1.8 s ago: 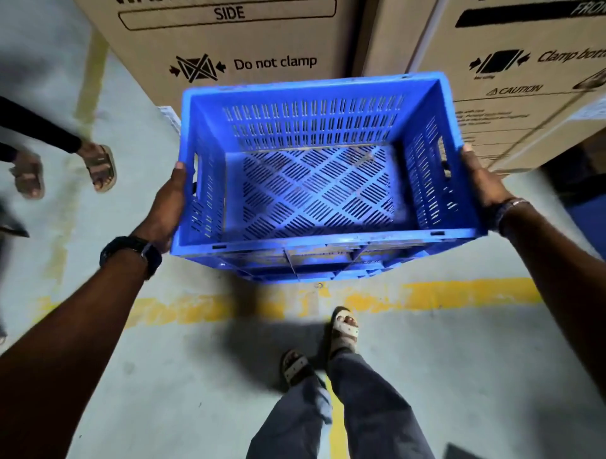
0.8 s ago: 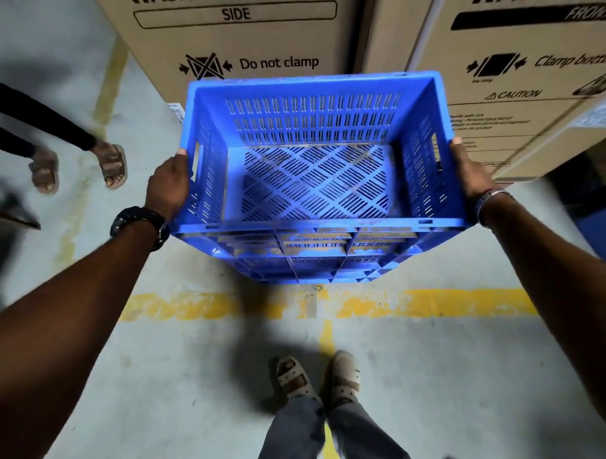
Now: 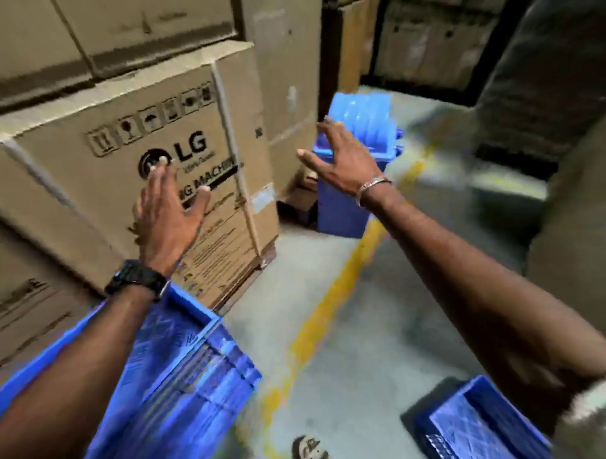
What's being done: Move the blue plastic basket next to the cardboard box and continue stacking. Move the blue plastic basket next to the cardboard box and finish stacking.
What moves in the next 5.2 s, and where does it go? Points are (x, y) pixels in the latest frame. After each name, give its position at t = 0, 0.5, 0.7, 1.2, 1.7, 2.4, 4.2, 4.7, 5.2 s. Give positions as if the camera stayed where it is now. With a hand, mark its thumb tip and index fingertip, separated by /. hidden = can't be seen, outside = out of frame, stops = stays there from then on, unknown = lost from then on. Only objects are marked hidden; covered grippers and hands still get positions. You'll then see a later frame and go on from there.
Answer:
blue plastic basket with white mark: (488, 428) (488, 428) (488, 428) (488, 428) outside outside (181, 281) (70, 325) (71, 339)
left hand: (203, 190)/(171, 163) (592, 239)/(553, 198) outside/(600, 279) (516, 389)/(503, 390) (475, 386)/(462, 394) (481, 374)/(471, 386) outside outside outside
right hand: (296, 151)/(318, 130) outside outside outside outside outside unknown

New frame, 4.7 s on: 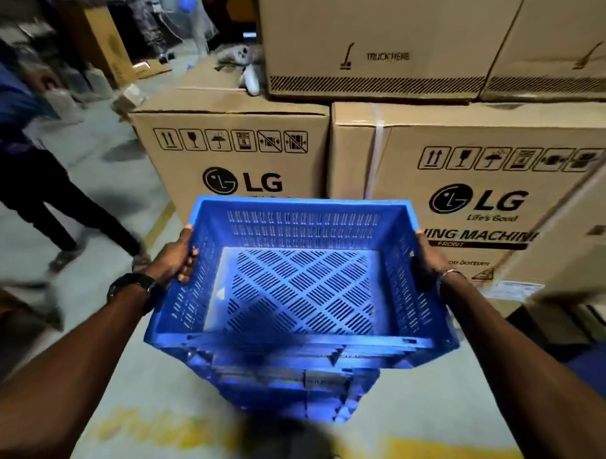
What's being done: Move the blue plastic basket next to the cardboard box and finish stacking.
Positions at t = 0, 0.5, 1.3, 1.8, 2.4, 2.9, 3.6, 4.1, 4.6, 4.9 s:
blue plastic basket with white mark: (303, 284) (292, 284) (281, 284) (280, 282) (275, 284) (274, 286) (273, 294) stops
left hand: (190, 223)/(193, 253) (205, 231)/(206, 257) (193, 237)/(192, 263) (196, 233)/(196, 259) (191, 232)/(190, 259) (190, 235)/(192, 264) (229, 199)/(226, 193) (560, 204)/(525, 171) unknown
right hand: (415, 223)/(414, 260) (394, 242)/(390, 271) (378, 238)/(374, 268) (380, 237)/(377, 266) (373, 244)/(369, 272) (377, 247)/(370, 277) (372, 209)/(392, 214) outside unknown

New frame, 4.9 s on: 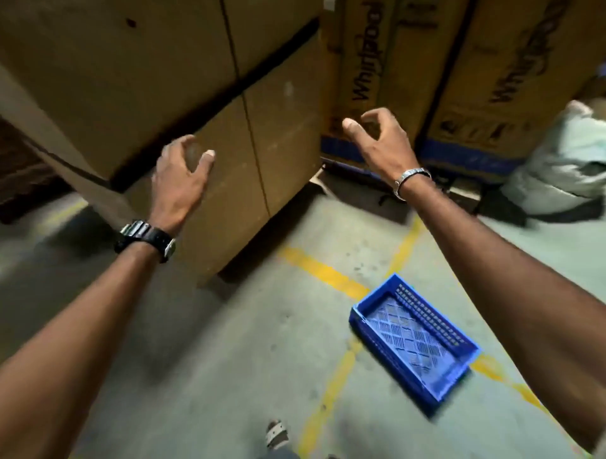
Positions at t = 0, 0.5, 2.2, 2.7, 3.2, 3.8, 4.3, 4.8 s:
blue plastic basket with sticker: (414, 339) (414, 339) (421, 332) (553, 345) outside outside hidden hidden
left hand: (210, 151)/(194, 139) (421, 197)/(409, 197) (399, 282)/(389, 293) (521, 261)/(504, 271) outside outside unknown
right hand: (346, 121)/(359, 120) (565, 242)/(574, 255) (483, 368)/(470, 373) outside outside unknown

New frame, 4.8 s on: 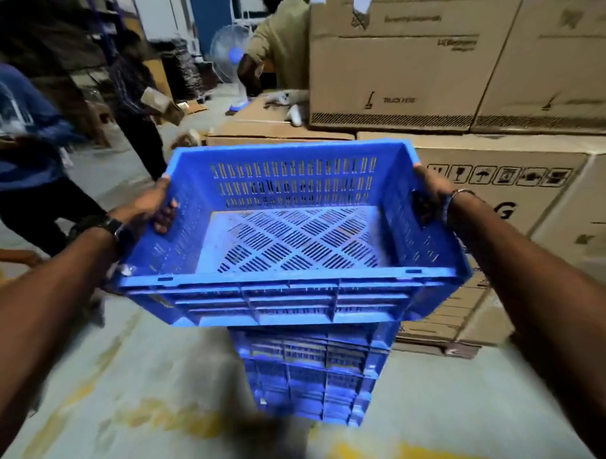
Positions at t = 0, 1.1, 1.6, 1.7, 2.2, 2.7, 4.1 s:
blue plastic basket with sticker: (294, 232) (316, 222) (319, 225) (314, 226) (312, 223) (308, 226) (302, 222)
left hand: (168, 181)/(172, 207) (237, 175)/(236, 196) (237, 174)/(237, 193) (234, 175)/(233, 194) (235, 173)/(235, 195) (232, 184)/(236, 190) (209, 210)/(224, 214)
right hand: (414, 165)/(414, 192) (411, 186)/(410, 205) unknown

